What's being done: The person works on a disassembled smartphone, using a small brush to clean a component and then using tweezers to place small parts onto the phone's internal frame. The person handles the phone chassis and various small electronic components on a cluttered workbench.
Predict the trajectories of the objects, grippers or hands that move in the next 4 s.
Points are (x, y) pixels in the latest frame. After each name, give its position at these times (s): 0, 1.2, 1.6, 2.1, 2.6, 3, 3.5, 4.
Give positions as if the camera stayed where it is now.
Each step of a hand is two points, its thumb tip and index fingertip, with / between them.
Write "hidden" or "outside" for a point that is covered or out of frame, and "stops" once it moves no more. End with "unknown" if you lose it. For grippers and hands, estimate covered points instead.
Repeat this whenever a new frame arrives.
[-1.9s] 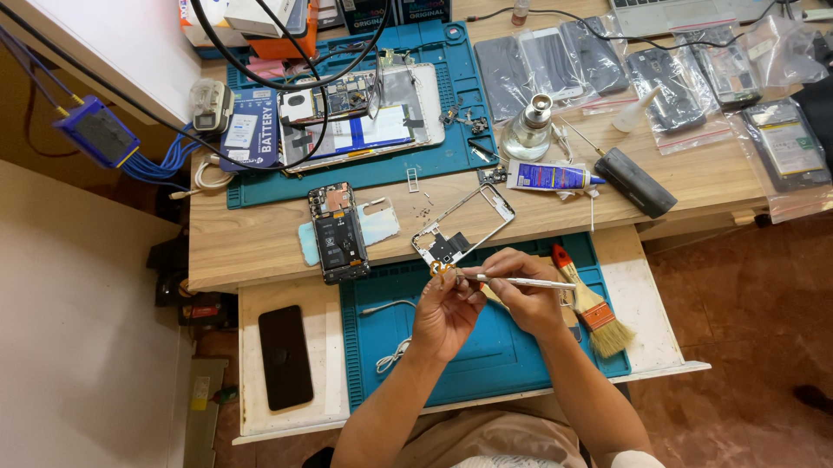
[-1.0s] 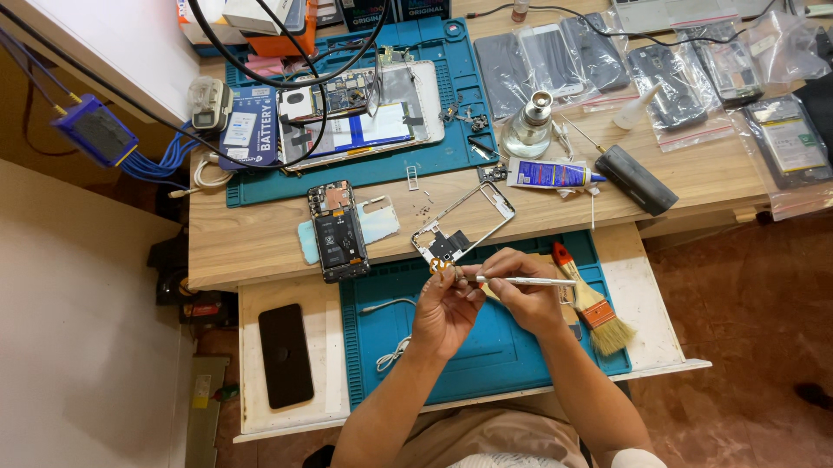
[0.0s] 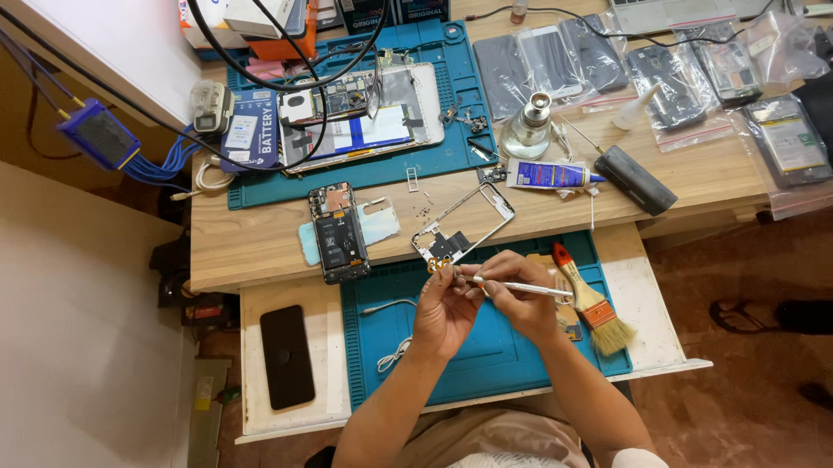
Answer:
silver precision knife: (519, 286) (500, 300) (499, 302) (500, 302) (513, 307) (474, 311) (443, 290) (387, 310)
small gold flex cable component: (440, 264) (437, 264) (437, 265) (438, 264) (438, 263) (384, 277) (264, 305) (244, 312)
left hand: (451, 266)/(459, 269) (445, 262)/(454, 265) (446, 265)/(456, 267) (447, 263)/(454, 267) (447, 262)/(457, 268) (393, 271)/(407, 279) (269, 294)/(284, 298) (246, 298)/(265, 300)
right hand: (484, 280)/(482, 276) (472, 286)/(476, 282) (470, 286)/(471, 281) (471, 285)/(473, 280) (487, 275)/(480, 265) (424, 304)/(436, 282) (401, 304)/(396, 303) (346, 319)/(341, 307)

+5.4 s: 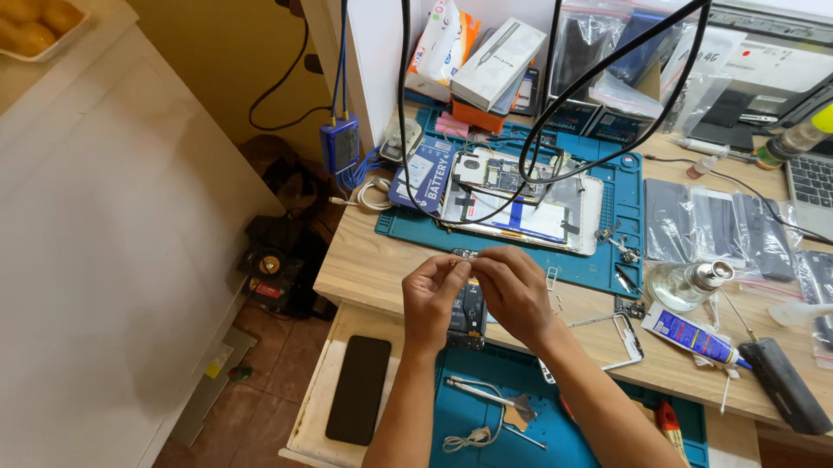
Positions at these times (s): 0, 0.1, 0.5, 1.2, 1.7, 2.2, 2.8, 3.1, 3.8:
left hand: (467, 264)/(470, 260) (463, 263)/(468, 261) (443, 257)/(463, 257) (450, 265)/(455, 259) (440, 267)/(455, 255) (455, 266)/(459, 266) (455, 267)/(464, 265) (457, 269)/(466, 266) (462, 268)/(469, 265)

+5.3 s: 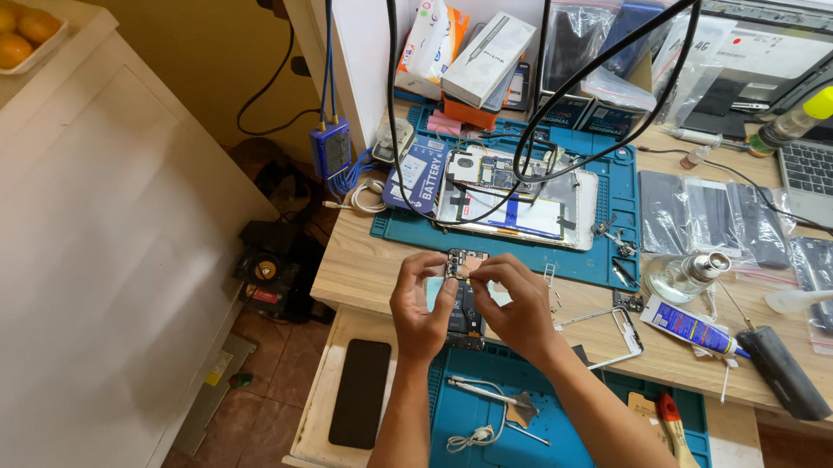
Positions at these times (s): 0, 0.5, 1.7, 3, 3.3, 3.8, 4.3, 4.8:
small gold flex cable component: (463, 272) (473, 272) (474, 280) (499, 266) (515, 287) (563, 304) (521, 296) (502, 301)
white phone midframe with black patch: (590, 342) (590, 342) (590, 342) (590, 342) (594, 347) (554, 324) (515, 308) (503, 309)
left hand: (452, 276)/(443, 255) (451, 278)/(465, 273) (461, 282)/(467, 287) (539, 387)/(542, 374) (556, 378)/(559, 354) (527, 344)/(508, 323) (466, 313)/(483, 294) (479, 294)/(487, 290)
right hand: (476, 279)/(468, 274) (482, 280)/(472, 278) (474, 287)/(470, 290) (512, 265)/(511, 267) (529, 267)/(529, 261) (560, 275)/(565, 245) (521, 286)/(525, 254) (500, 293)/(505, 261)

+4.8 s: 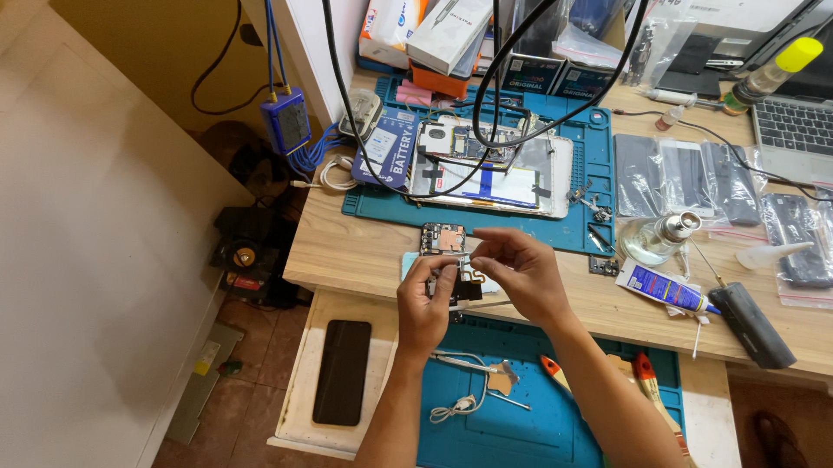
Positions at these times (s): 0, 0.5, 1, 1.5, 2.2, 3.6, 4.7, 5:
small gold flex cable component: (474, 272) (472, 273) (471, 266) (478, 267) (473, 278) (469, 281) (479, 293) (485, 293)
white phone midframe with black patch: (474, 279) (475, 280) (477, 277) (480, 283) (477, 292) (474, 297) (482, 305) (487, 304)
left hand: (449, 266)/(458, 261) (455, 265)/(461, 263) (458, 267)/(464, 262) (446, 269)/(438, 242) (453, 275)/(458, 267) (454, 278)/(459, 270) (475, 290)/(465, 281) (484, 292)/(471, 288)
right hand: (472, 263)/(475, 231) (474, 265)/(469, 249) (484, 264)/(481, 265) (489, 263)/(489, 263) (480, 270)/(482, 270) (476, 270)/(480, 270) (484, 283)/(491, 286) (500, 287)/(498, 288)

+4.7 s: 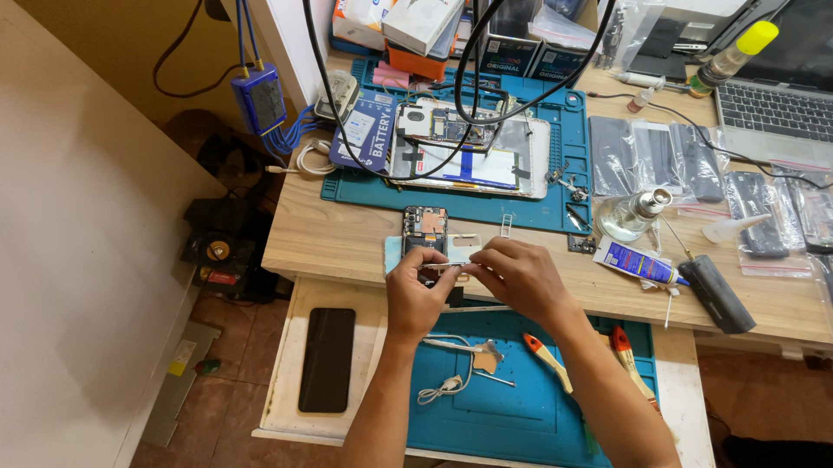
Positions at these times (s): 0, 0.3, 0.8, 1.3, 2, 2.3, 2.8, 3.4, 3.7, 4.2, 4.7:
white phone midframe with black patch: (466, 283) (470, 281) (473, 278) (478, 277) (479, 275) (482, 271) stops
left hand: (458, 271)/(448, 261) (468, 272)/(455, 267) (475, 276)/(466, 276) (473, 277)/(465, 278) (474, 274)/(467, 277) (471, 274)/(466, 276) (480, 274)/(475, 277) stops
right hand: (466, 262)/(474, 265) (483, 266)/(481, 266) (482, 272)/(476, 274) (494, 287)/(493, 279) (480, 292)/(486, 267) (497, 289)/(496, 290) (491, 289)/(483, 279) (499, 282)/(486, 280) stops

